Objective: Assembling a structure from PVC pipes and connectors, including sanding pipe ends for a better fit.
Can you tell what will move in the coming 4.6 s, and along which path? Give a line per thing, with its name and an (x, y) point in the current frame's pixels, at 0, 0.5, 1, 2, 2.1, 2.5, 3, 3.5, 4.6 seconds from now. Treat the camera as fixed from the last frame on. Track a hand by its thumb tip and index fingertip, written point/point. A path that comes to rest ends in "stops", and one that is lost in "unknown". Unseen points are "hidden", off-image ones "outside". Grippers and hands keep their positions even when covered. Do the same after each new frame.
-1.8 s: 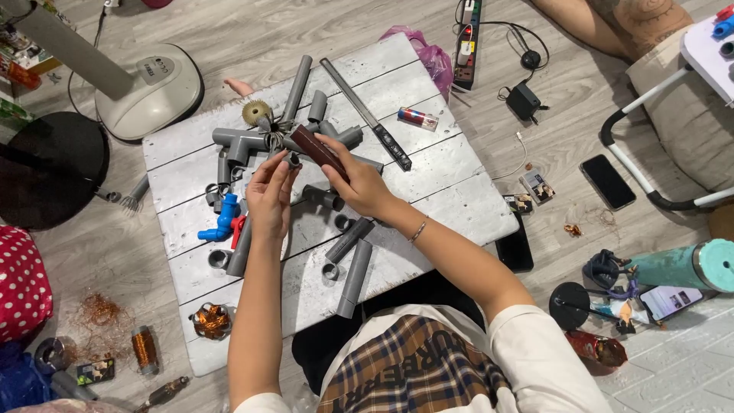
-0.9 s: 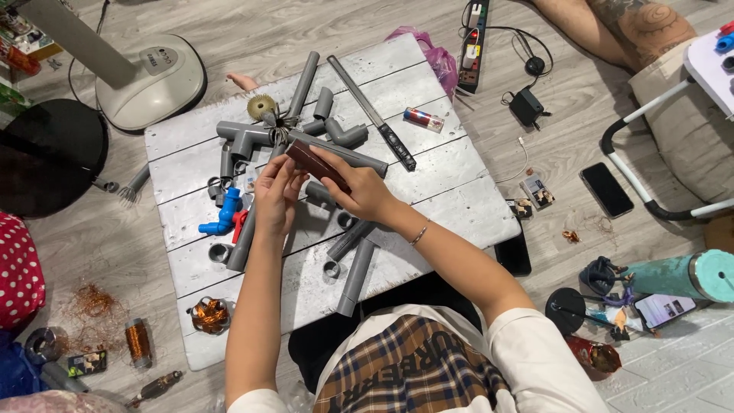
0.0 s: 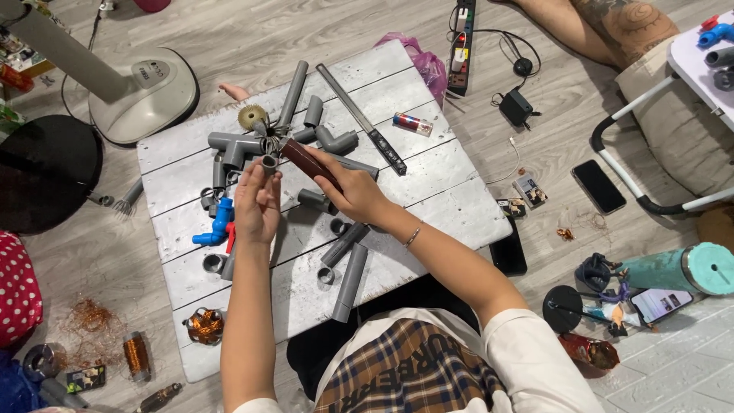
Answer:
brown sandpaper-wrapped pipe: (307, 163) (306, 169) (310, 163) (310, 166) (323, 148) (311, 163) (342, 127) (322, 162) (317, 169)
small gray PVC ring: (270, 164) (293, 176) (299, 176) (300, 174) (303, 173) (301, 171) (301, 169) (299, 170) (305, 178)
left hand: (257, 170)/(260, 161) (288, 179)/(290, 168) (292, 180)/(293, 165) (294, 177)/(293, 166) (296, 177)/(296, 165) (297, 175)/(295, 162) (293, 176)/(295, 163) (292, 176)/(291, 163) (298, 182)/(299, 170)
right hand: (318, 179)/(307, 146) (320, 185)/(306, 152) (322, 181)/(310, 148) (319, 179)/(309, 150) (331, 162)/(321, 132) (322, 176)/(310, 147) (350, 139)/(346, 113) (326, 177)/(320, 152) (320, 181)/(311, 149)

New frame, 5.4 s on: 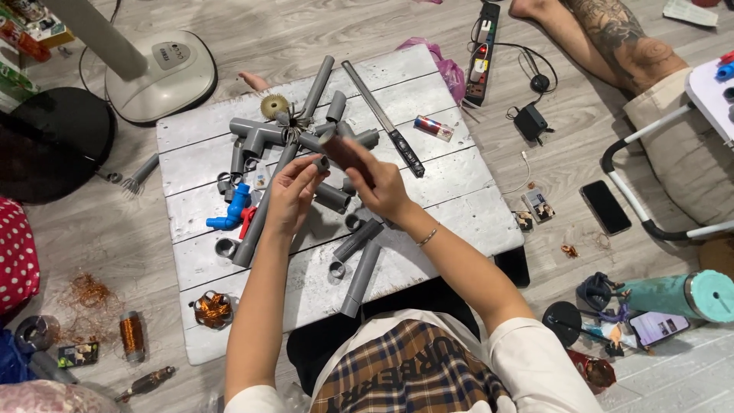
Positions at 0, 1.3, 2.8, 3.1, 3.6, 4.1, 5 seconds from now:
right hand: (347, 168)/(343, 138) (343, 179)/(337, 148) (355, 159)/(352, 126) (341, 173)/(336, 142) (341, 172)/(334, 143) (350, 166)/(345, 133) (348, 169)/(343, 141)

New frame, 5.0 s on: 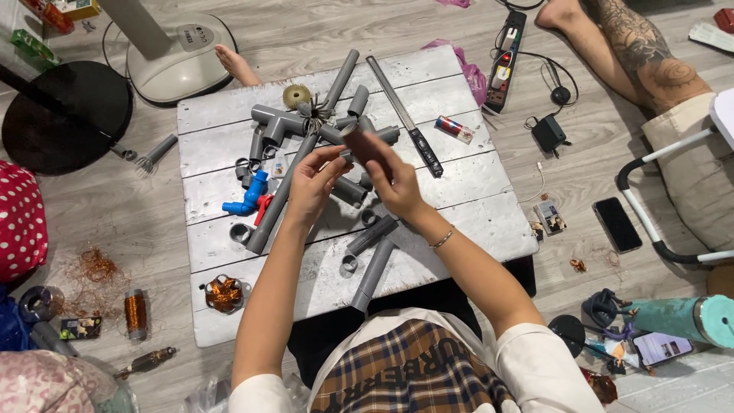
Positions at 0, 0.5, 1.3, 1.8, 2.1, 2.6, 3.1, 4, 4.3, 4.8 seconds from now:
brown sandpaper-wrapped pipe: (366, 150) (367, 149) (360, 153) (363, 148) (376, 138) (365, 150) (359, 154) (363, 153) (354, 164) (369, 145)
small gray PVC ring: (346, 157) (350, 157) (341, 160) (345, 162) (348, 161) (347, 161) (340, 163) (332, 154) (329, 160) (347, 160)
left hand: (342, 161)/(341, 146) (343, 161)/(344, 147) (336, 160)/(335, 149) (339, 162)/(339, 154) (343, 165)/(343, 153) (341, 164)/(340, 154) (336, 167)/(332, 157) (334, 160)/(321, 131) (337, 163)/(333, 145) (344, 167)/(341, 149)
right hand: (368, 163)/(365, 134) (371, 158)/(366, 130) (361, 164)/(359, 137) (369, 157)/(366, 131) (379, 146)/(376, 122) (370, 160)/(365, 133) (365, 163)/(360, 137) (363, 165)/(367, 160) (357, 172)/(370, 172) (368, 159)/(385, 173)

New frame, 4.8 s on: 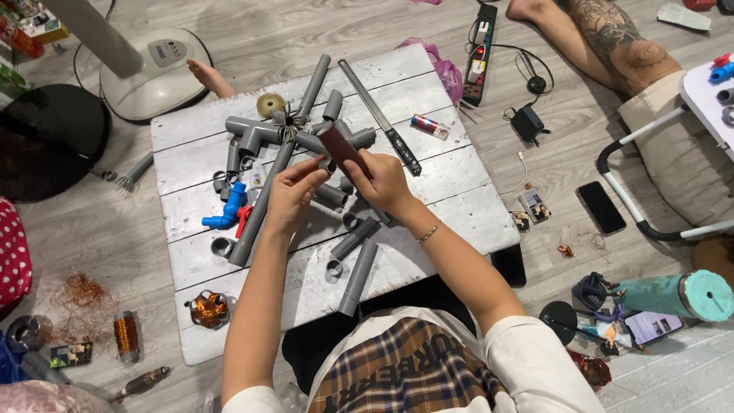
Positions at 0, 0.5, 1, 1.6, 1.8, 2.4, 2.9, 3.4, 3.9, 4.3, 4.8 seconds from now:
small gray PVC ring: (325, 166) (318, 162) (328, 166) (331, 168) (327, 169) (323, 168) (337, 173) (337, 175) (325, 166) (346, 179) (307, 156)
left hand: (322, 174)/(318, 156) (320, 168)/(312, 149) (330, 174)/(322, 157) (330, 172)/(325, 159) (322, 172)/(319, 162) (322, 173)/(315, 163) (342, 181)/(333, 170) (338, 182)/(330, 169) (327, 171)/(321, 160) (347, 184)/(340, 173) (308, 161)/(303, 149)
right hand: (342, 164)/(361, 176) (338, 169)/(355, 180) (349, 158)/(361, 172) (355, 153)/(360, 173) (347, 160)/(355, 178) (337, 165)/(346, 185) (346, 158)/(353, 180) (347, 158)/(356, 176) (339, 169)/(355, 184) (346, 161)/(358, 177) (334, 175)/(353, 181)

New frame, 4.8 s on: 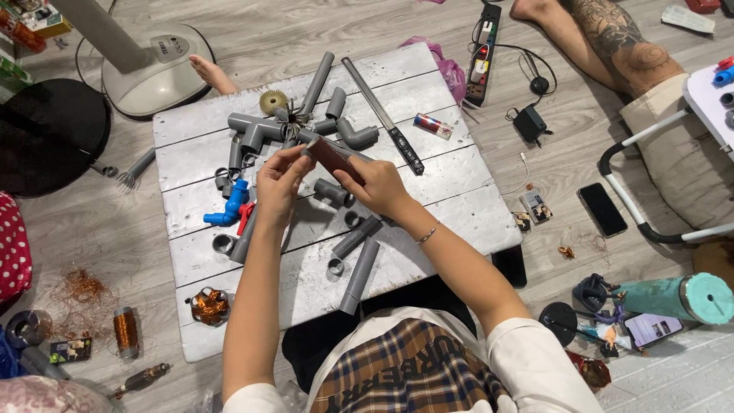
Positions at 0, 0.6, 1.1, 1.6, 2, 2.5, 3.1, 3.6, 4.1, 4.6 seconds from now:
brown sandpaper-wrapped pipe: (333, 159) (333, 161) (333, 159) (332, 160) (340, 157) (344, 159) (336, 159) (343, 148) (341, 148) (332, 158)
small gray PVC ring: (307, 154) (306, 154) (311, 157) (304, 154) (309, 157) (341, 179) (306, 161) (294, 151) (294, 154) (309, 159)
left hand: (308, 159)/(303, 147) (308, 159)/(303, 147) (308, 160)/(305, 151) (303, 158)/(302, 151) (307, 161)/(304, 153) (345, 187)/(341, 172) (305, 165)/(303, 156) (289, 153)/(288, 149) (291, 157)/(288, 152) (305, 162)/(303, 157)
right hand: (334, 173)/(353, 179) (333, 172)/(351, 180) (333, 169)/(348, 178) (332, 172)/(351, 180) (337, 169)/(353, 181) (346, 168)/(354, 181) (336, 167)/(352, 182) (346, 158)/(359, 174) (338, 159)/(351, 170) (333, 168)/(352, 185)

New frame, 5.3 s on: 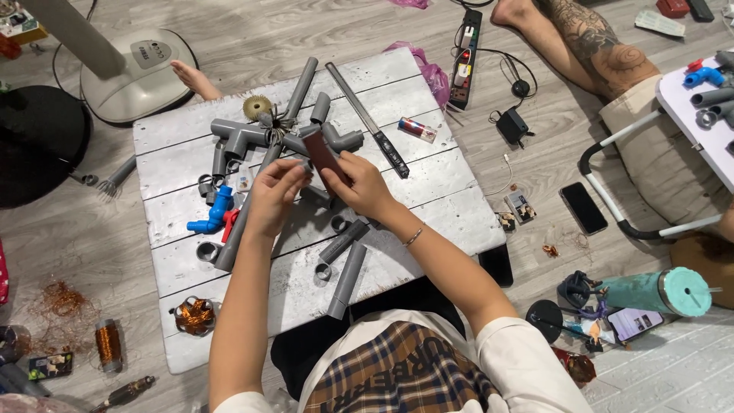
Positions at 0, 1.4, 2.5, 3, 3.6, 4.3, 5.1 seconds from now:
brown sandpaper-wrapped pipe: (325, 157) (325, 158) (326, 165) (340, 148) (329, 162) (328, 157) (334, 156)
small gray PVC ring: (306, 166) (314, 172) (309, 171) (318, 169) (320, 177) (323, 173) (326, 173)
left hand: (299, 168)/(299, 162) (313, 178)/(307, 168) (309, 177)/(302, 166) (321, 181)/(310, 164) (321, 184)/(315, 171) (321, 178)/(316, 171) (330, 180)/(322, 168)
right hand: (321, 172)/(341, 188) (327, 169)/(339, 188) (322, 172)/(336, 191) (342, 153)/(349, 178) (326, 171)/(349, 184) (326, 167)/(345, 181) (333, 167)/(347, 177)

